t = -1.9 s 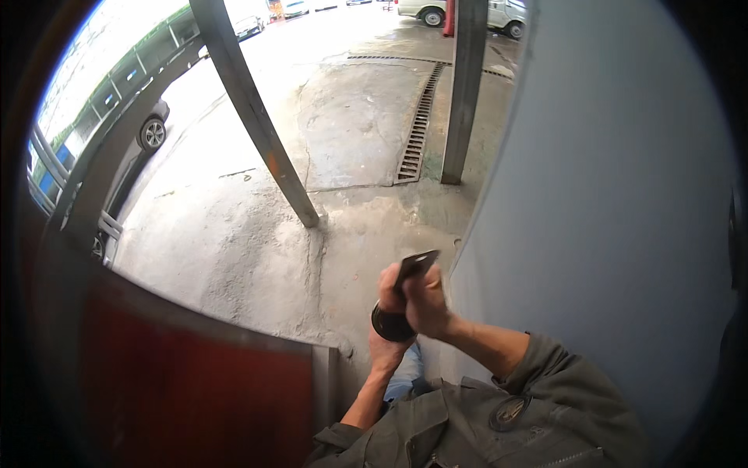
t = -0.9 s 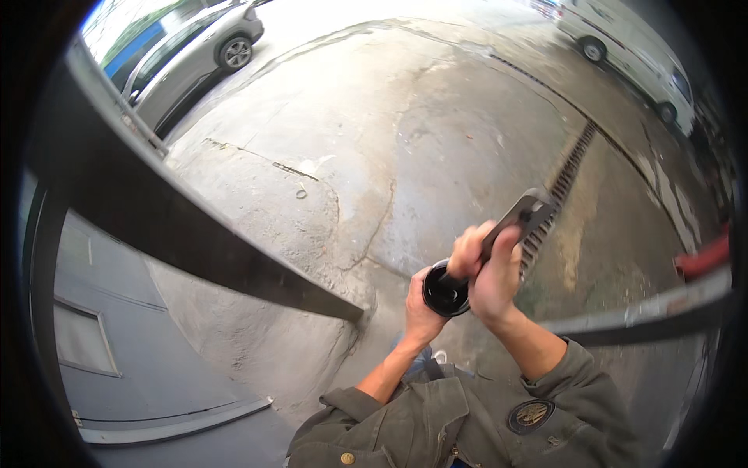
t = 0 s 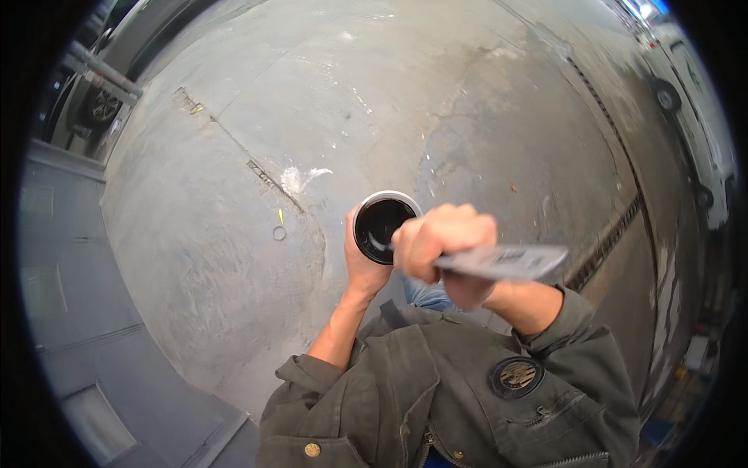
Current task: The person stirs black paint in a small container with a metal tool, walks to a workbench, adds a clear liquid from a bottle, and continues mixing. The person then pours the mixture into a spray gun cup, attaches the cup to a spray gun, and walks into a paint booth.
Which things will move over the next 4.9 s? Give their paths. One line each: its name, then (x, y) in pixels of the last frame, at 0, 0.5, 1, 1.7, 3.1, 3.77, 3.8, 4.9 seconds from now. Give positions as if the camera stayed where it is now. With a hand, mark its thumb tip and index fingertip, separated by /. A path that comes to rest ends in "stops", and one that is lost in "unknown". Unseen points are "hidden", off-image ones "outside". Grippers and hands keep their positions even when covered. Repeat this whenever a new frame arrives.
cup of black paint: (387, 228) (316, 51) outside outside (113, 39) (83, 86) (83, 88) (63, 125)
flat metal stirring stick: (462, 257) outside outside outside (105, 34) (75, 81) (74, 83) (55, 114)
left hand: (407, 241)/(381, 208) (322, 54)/(298, 45) outside outside (118, 33)/(114, 39) (86, 81)/(84, 88) (84, 83)/(82, 90) (64, 121)/(64, 125)
right hand: (490, 266)/(435, 275) outside outside outside (100, 30)/(101, 32) (77, 76)/(80, 77) (76, 79)/(78, 79) (54, 116)/(56, 117)

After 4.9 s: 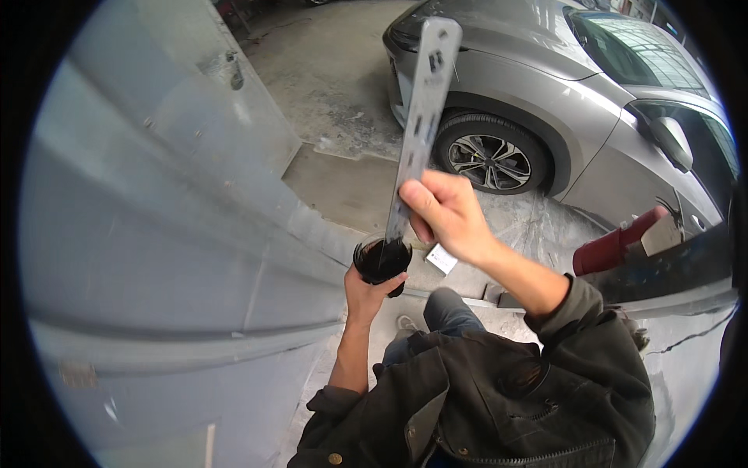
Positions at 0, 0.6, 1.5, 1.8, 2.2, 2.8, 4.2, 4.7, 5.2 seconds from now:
cup of black paint: (382, 263) (327, 125) (224, 163) (211, 191) (148, 226) hidden (86, 226) (87, 204) (90, 182)
flat metal stirring stick: (415, 152) (301, 72) (178, 115) (153, 138) (105, 215) (73, 231) (63, 207) (69, 180) (78, 171)
left hand: (406, 274)/(387, 248) (335, 117)/(323, 119) (230, 150)/(221, 163) (215, 177)/(208, 194) (147, 212)/(148, 233) (106, 241)/(106, 265) (88, 216)/(87, 224) (88, 201)/(88, 203) (91, 178)/(91, 182)
right hand: (396, 189)/(402, 212) (295, 68)/(294, 91) (175, 113)/(188, 118) (150, 138)/(159, 141) (103, 216)/(103, 223) (69, 230)/(82, 224) (61, 204)/(66, 210) (69, 173)/(70, 185) (79, 172)/(78, 171)

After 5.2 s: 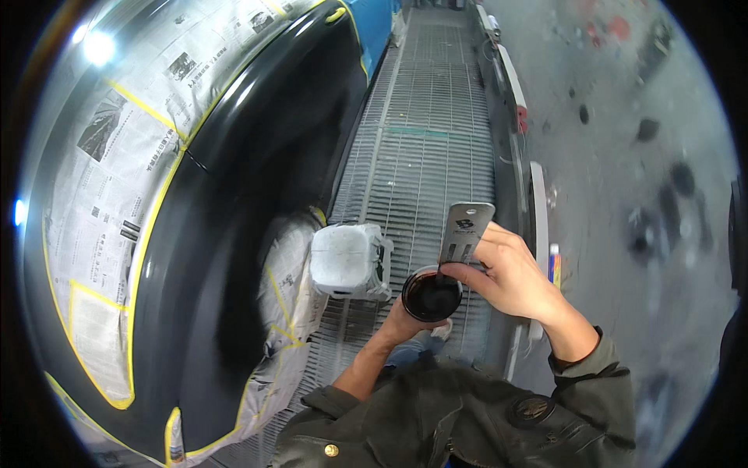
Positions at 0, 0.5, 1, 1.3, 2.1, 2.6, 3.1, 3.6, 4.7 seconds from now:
cup of black paint: (431, 296) (426, 145) (369, 66) (351, 57) (315, 58) (314, 61) (309, 61) (312, 58) (325, 54)
flat metal stirring stick: (458, 248) (431, 66) (369, 19) (341, 16) (305, 28) (302, 32) (294, 38) (299, 30) (317, 31)
left hand: (448, 328)/(434, 273) (441, 159)/(423, 136) (383, 69)/(363, 65) (366, 55)/(344, 59) (331, 56)/(312, 59) (330, 58)/(311, 62) (327, 58)/(311, 62) (330, 56)/(312, 59) (340, 54)/(325, 57)
right hand: (454, 270)/(455, 255) (428, 81)/(427, 78) (367, 27)/(366, 28) (344, 22)/(345, 25) (304, 26)/(303, 30) (295, 10)/(297, 15) (290, 13)/(291, 17) (295, 8)/(296, 13) (316, 27)/(314, 31)

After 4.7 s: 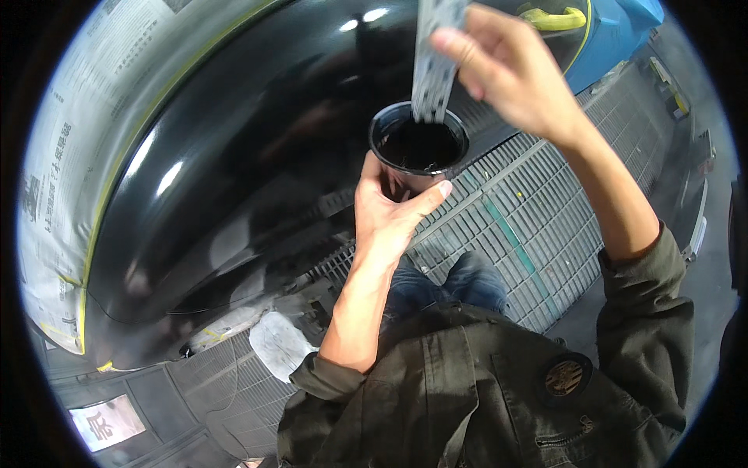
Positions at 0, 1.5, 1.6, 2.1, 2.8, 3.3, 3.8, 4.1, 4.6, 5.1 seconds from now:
cup of black paint: (417, 144) (410, 148) (403, 150) (400, 153) (405, 160) (420, 171) (507, 268) (464, 300) outside outside
flat metal stirring stick: (437, 53) (434, 42) (425, 76) (424, 72) (400, 84) (461, 87) (647, 286) (625, 298) outside outside
left hand: (450, 189)/(414, 150) (449, 196)/(413, 155) (443, 195)/(407, 156) (436, 193)/(402, 159) (436, 207)/(416, 174) (453, 216)/(424, 174) (526, 298)/(494, 238) (490, 322)/(435, 282) outside/(267, 458) outside
right hand: (438, 42)/(432, 43) outside (436, 11)/(418, 22) outside/(415, 2) outside (493, 14)/(489, 33) (640, 319)/(620, 310) (589, 353)/(564, 332) outside outside

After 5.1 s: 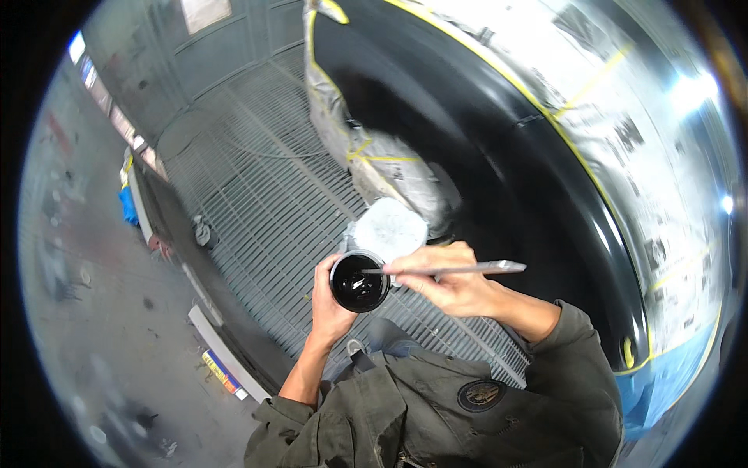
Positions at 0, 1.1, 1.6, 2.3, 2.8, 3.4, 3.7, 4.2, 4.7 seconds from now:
cup of black paint: (359, 282) (194, 85) (166, 63) (150, 51) (139, 66) (101, 105) (86, 121) (71, 161) (54, 236)
flat metal stirring stick: (435, 270) (200, 38) (173, 27) (156, 22) (137, 40) (96, 80) (77, 105) (53, 145) (35, 223)
left hand: (371, 292)/(342, 257) (196, 88)/(187, 78) (169, 63)/(161, 58) (155, 52)/(142, 54) (144, 65)/(134, 67) (104, 101)/(96, 111) (90, 116)/(82, 126) (74, 154)/(71, 164) (54, 230)/(54, 240)
right hand: (402, 282)/(389, 269) (188, 53)/(183, 50) (163, 37)/(160, 35) (159, 12)/(158, 14) (135, 46)/(132, 47) (94, 85)/(91, 87) (79, 105)/(78, 106) (50, 145)/(58, 145) (31, 224)/(35, 227)

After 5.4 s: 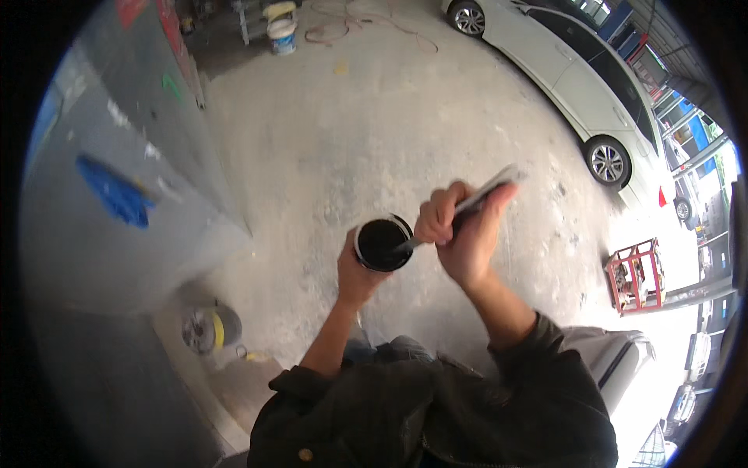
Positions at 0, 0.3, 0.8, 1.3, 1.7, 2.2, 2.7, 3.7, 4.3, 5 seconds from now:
cup of black paint: (383, 243) (402, 122) (389, 38) outside outside outside outside outside outside outside
flat metal stirring stick: (456, 214) (451, 60) outside outside outside outside outside outside outside outside
left hand: (398, 270)/(375, 234) (410, 131)/(388, 110) (390, 42)/(391, 36) (393, 2)/outside outside outside outside outside outside outside
right hand: (519, 196)/(447, 234) (481, 46)/(457, 56) outside outside outside outside outside outside outside outside

